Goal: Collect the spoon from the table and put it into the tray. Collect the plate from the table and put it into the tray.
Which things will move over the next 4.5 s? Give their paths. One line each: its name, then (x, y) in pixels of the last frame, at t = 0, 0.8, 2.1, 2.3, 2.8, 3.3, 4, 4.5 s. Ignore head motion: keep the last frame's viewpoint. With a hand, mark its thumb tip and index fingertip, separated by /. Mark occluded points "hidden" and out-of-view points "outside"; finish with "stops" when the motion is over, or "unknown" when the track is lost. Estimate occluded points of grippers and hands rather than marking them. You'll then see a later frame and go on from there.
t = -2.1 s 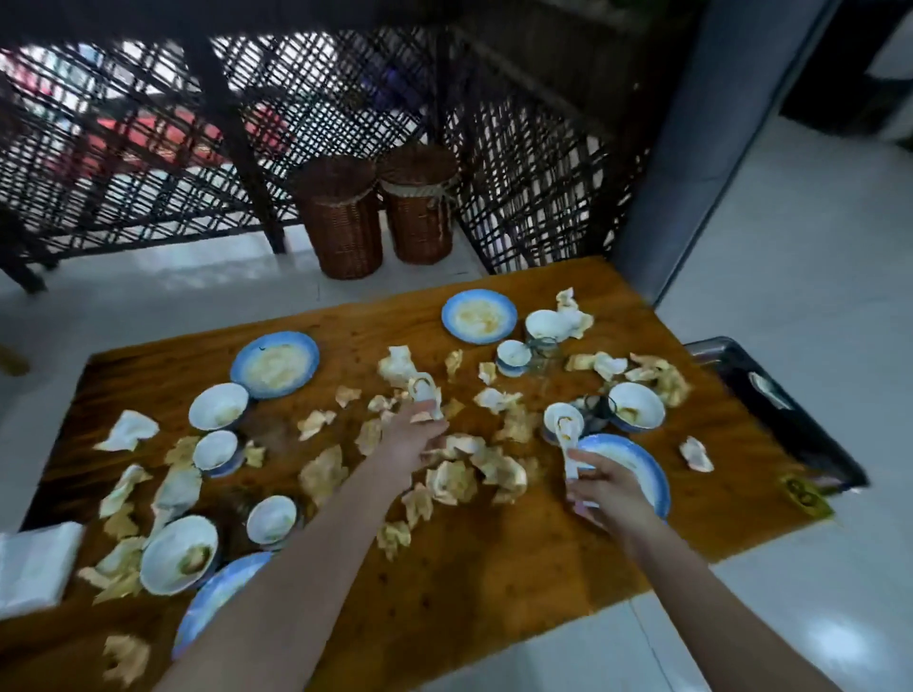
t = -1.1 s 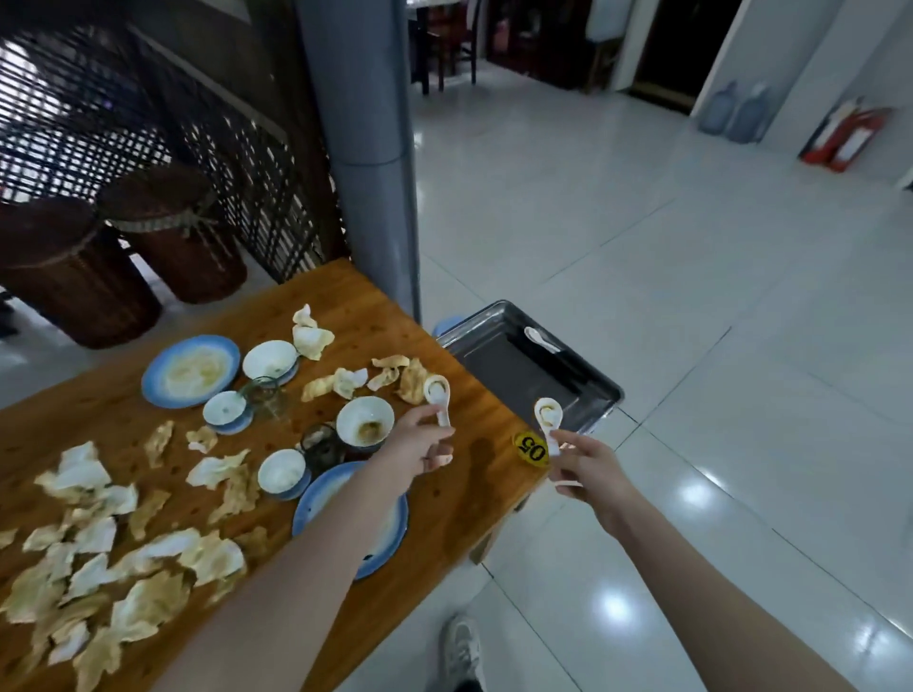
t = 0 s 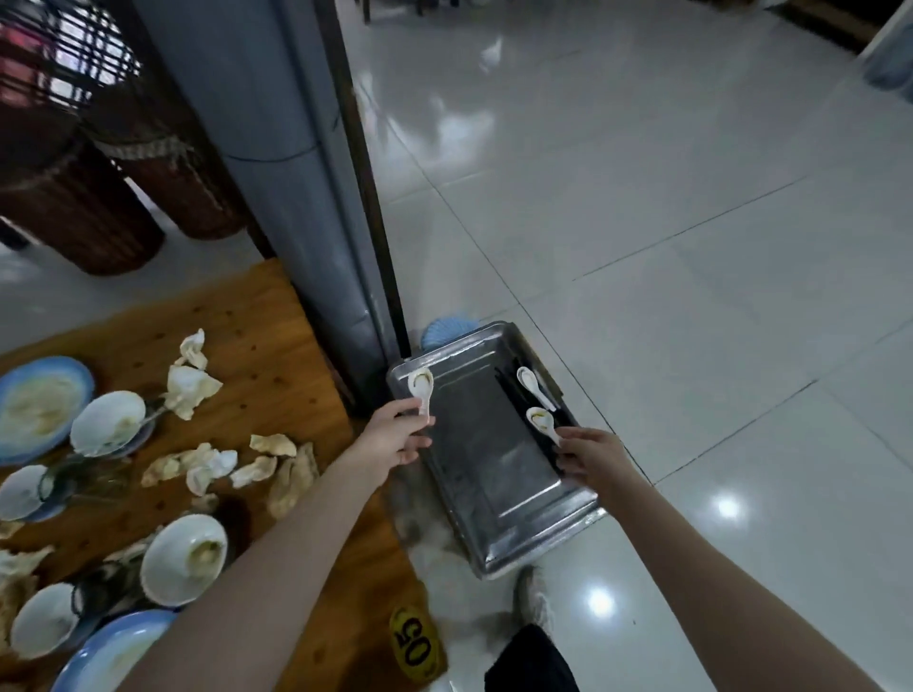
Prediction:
white ceramic spoon: (421, 388) (506, 413) (567, 437) stops
white ceramic spoon: (544, 424) (566, 428) (554, 423) stops
left hand: (425, 418)/(423, 403) (519, 425)/(513, 419) (577, 447)/(576, 445) (572, 444)/(569, 440) (511, 442)/(501, 432) (316, 484)/(319, 467) (12, 639)/(19, 613) outside
right hand: (560, 449)/(554, 438) (584, 433)/(577, 426) (659, 463)/(652, 458) (647, 450)/(641, 443) (582, 435)/(578, 423) (427, 468)/(432, 448) (207, 536)/(204, 512) (193, 617)/(192, 593)

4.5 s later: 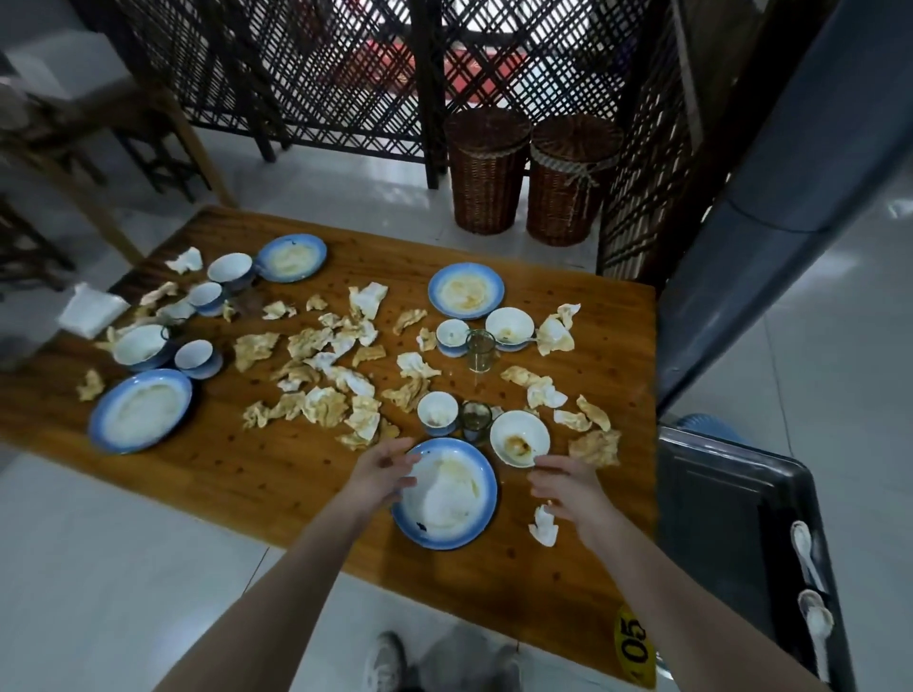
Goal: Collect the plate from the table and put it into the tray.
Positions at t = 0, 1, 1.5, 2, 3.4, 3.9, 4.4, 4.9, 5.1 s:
blue-rimmed plate with dark speck: (445, 492) (440, 501) (370, 494) (201, 453) (155, 416) (156, 424) (246, 479) (394, 617) (463, 644)
blue-rimmed plate: (141, 411) (141, 411) (141, 411) (141, 411) (145, 416) (146, 424) (236, 483) (385, 624) (456, 651)
left hand: (416, 456)/(414, 443) (394, 489)/(403, 463) (318, 503)/(318, 470) (128, 474)/(148, 447) (97, 415)/(109, 397) (104, 424)/(115, 401) (199, 466)/(216, 438) (345, 589)/(371, 563) (417, 608)/(440, 578)
right hand: (533, 477)/(533, 462) (459, 521)/(479, 510) (400, 511)/(415, 485) (229, 458)/(249, 434) (176, 418)/(209, 401) (176, 435)/(197, 416) (262, 505)/(286, 486) (414, 677)/(442, 641) outside/(519, 687)

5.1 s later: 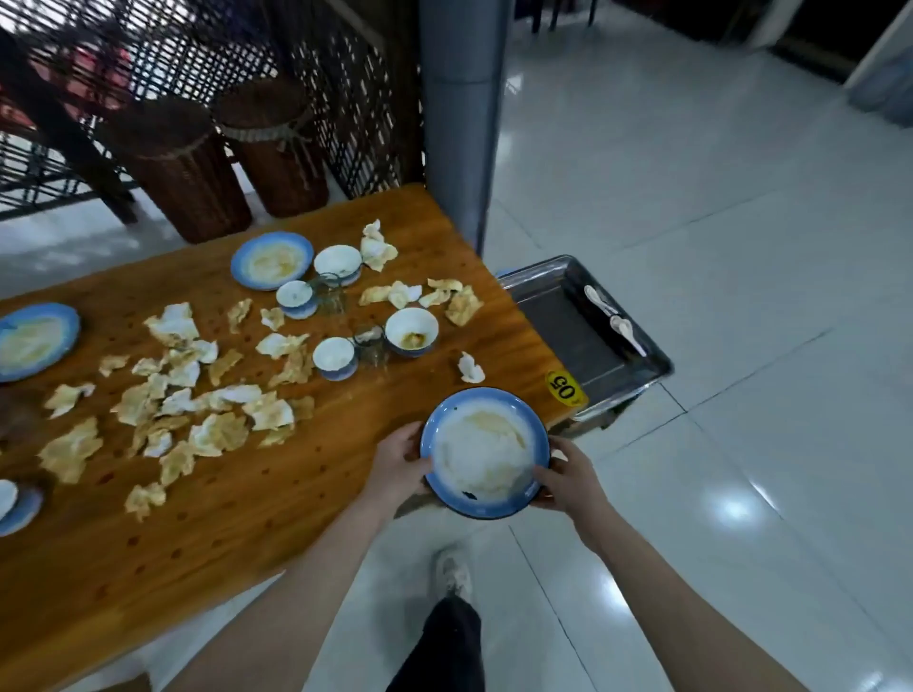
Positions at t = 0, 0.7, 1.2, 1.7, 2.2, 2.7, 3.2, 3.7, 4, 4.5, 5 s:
blue-rimmed plate with dark speck: (485, 452) (569, 322) (582, 293) (587, 306) (570, 336) (573, 328) stops
left hand: (442, 458)/(441, 426) (535, 311)/(518, 292) (557, 287)/(538, 274) (570, 313)/(555, 303) (558, 340)/(546, 332) (569, 333)/(556, 329) (560, 277)/(536, 268) (513, 264)/(490, 250) (443, 306)/(406, 288) (341, 328)/(305, 307) (251, 271)/(223, 257)
right hand: (529, 470)/(533, 440) (606, 329)/(610, 316) (615, 291)/(615, 285) (610, 296)/(610, 293) (593, 330)/(588, 326) (594, 325)/(590, 321) (600, 261)/(593, 257) (564, 250)/(550, 243) (508, 277)/(491, 274) (430, 273)/(410, 278) (355, 232)/(343, 231)

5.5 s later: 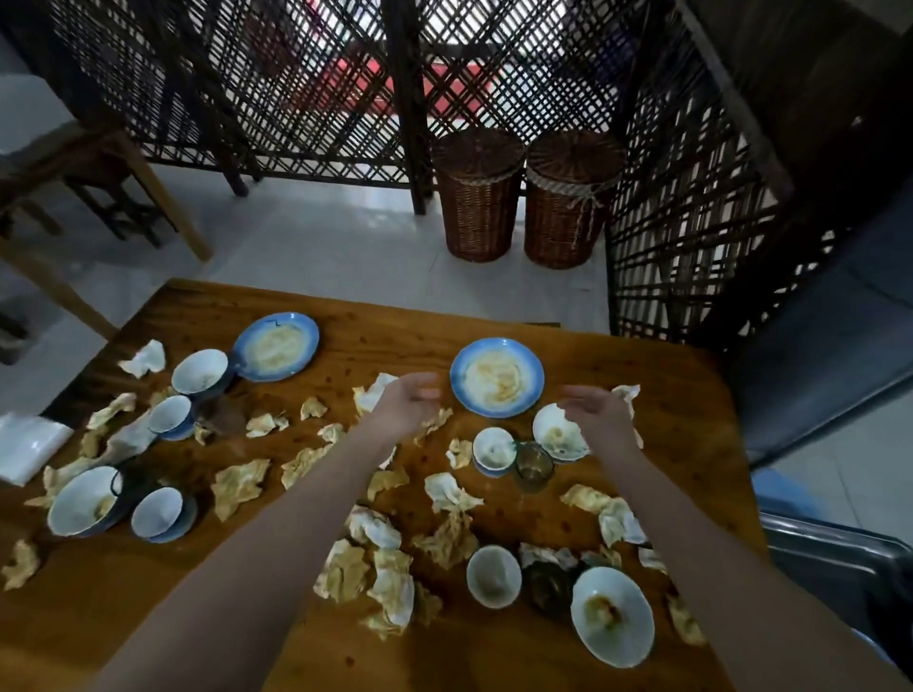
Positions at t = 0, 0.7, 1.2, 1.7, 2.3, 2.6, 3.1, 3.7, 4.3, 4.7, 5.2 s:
blue-rimmed plate with brown smears: (496, 377) (495, 376) (484, 362) (409, 405) (299, 420) (263, 370) (262, 329) (278, 337) (278, 342) (284, 320) (310, 366)
blue-rimmed plate with pale smears: (275, 347) (275, 347) (275, 347) (275, 347) (275, 347) (275, 347) (275, 347) (275, 347) (279, 348) (284, 328) (309, 374)
left hand: (436, 406)/(436, 378) (462, 388)/(445, 365) (448, 377)/(443, 340) (359, 426)/(354, 378) (244, 450)/(242, 396) (216, 394)/(223, 353) (223, 340)/(237, 312) (240, 344)/(254, 330) (242, 345)/(249, 324) (245, 314)/(256, 296) (262, 364)/(280, 336)
right hand: (570, 411)/(563, 391) (523, 382)/(529, 374) (522, 375)/(530, 348) (460, 438)/(454, 390) (345, 451)/(338, 399) (292, 395)/(306, 350) (283, 345)/(295, 317) (290, 346)/(313, 326) (292, 357)/(319, 332) (299, 346)/(331, 319) (325, 399)/(370, 364)

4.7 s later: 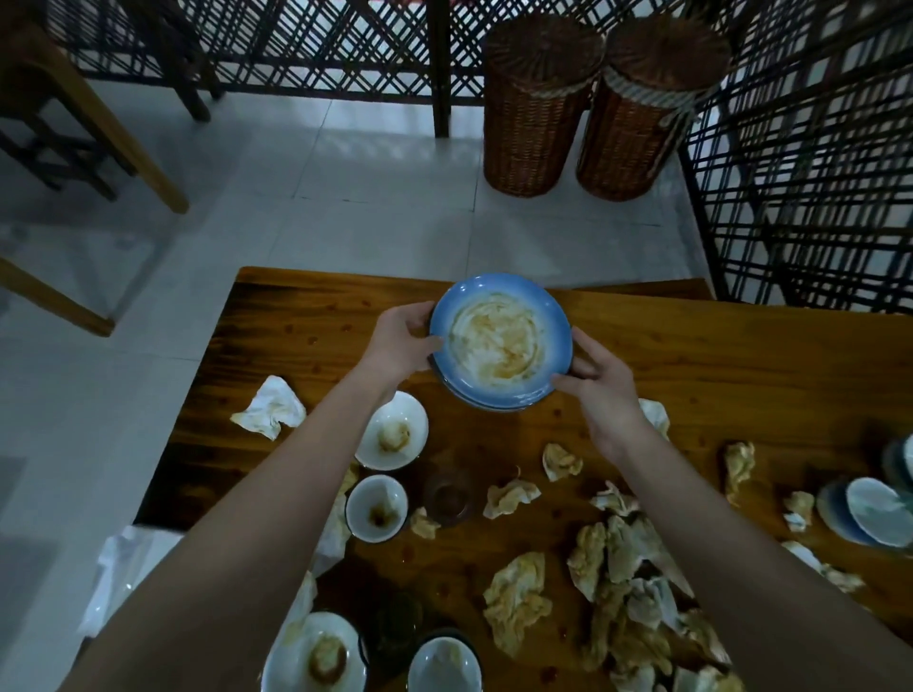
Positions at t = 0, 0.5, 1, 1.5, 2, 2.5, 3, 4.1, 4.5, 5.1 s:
blue-rimmed plate with brown smears: (501, 340) (651, 430) outside outside outside outside outside outside outside outside
blue-rimmed plate with pale smears: (499, 351) (672, 463) outside outside hidden hidden hidden hidden hidden hidden
left hand: (442, 338)/(443, 304) (596, 452)/(598, 397) outside outside outside outside outside outside outside outside
right hand: (547, 384)/(572, 332) (740, 509)/(771, 435) outside outside outside outside outside outside outside outside

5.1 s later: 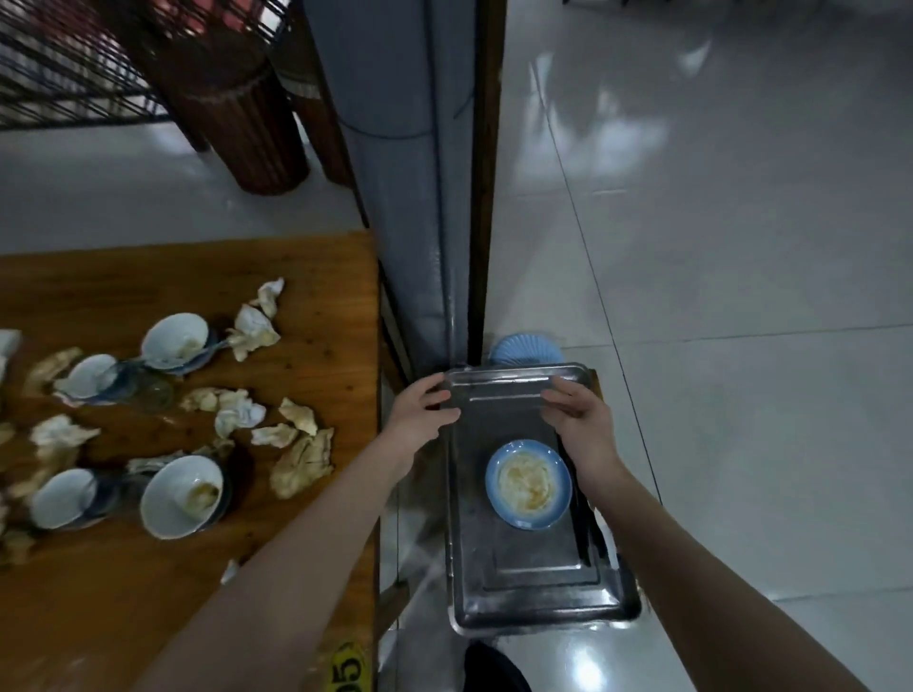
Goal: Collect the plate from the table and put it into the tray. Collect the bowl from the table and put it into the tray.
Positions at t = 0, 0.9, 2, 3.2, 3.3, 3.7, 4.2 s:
white bowl with brown sauce: (185, 497) (185, 497) (187, 453) (162, 329) stops
white bowl with pale residue: (177, 342) (177, 342) (177, 342) (177, 342) (177, 342) (177, 342) (170, 366)
left hand: (460, 413)/(443, 375) (92, 543)/(93, 499) (158, 496)/(159, 455) (118, 361)/(136, 331) (117, 363)/(136, 333) (116, 365)/(134, 331) (114, 358)/(132, 330)
right hand: (544, 417)/(543, 389) (198, 501)/(198, 462) (199, 457)/(218, 421) (168, 339)/(197, 315) (168, 338)/(199, 315) (170, 344)/(193, 320) (174, 345)/(205, 320)

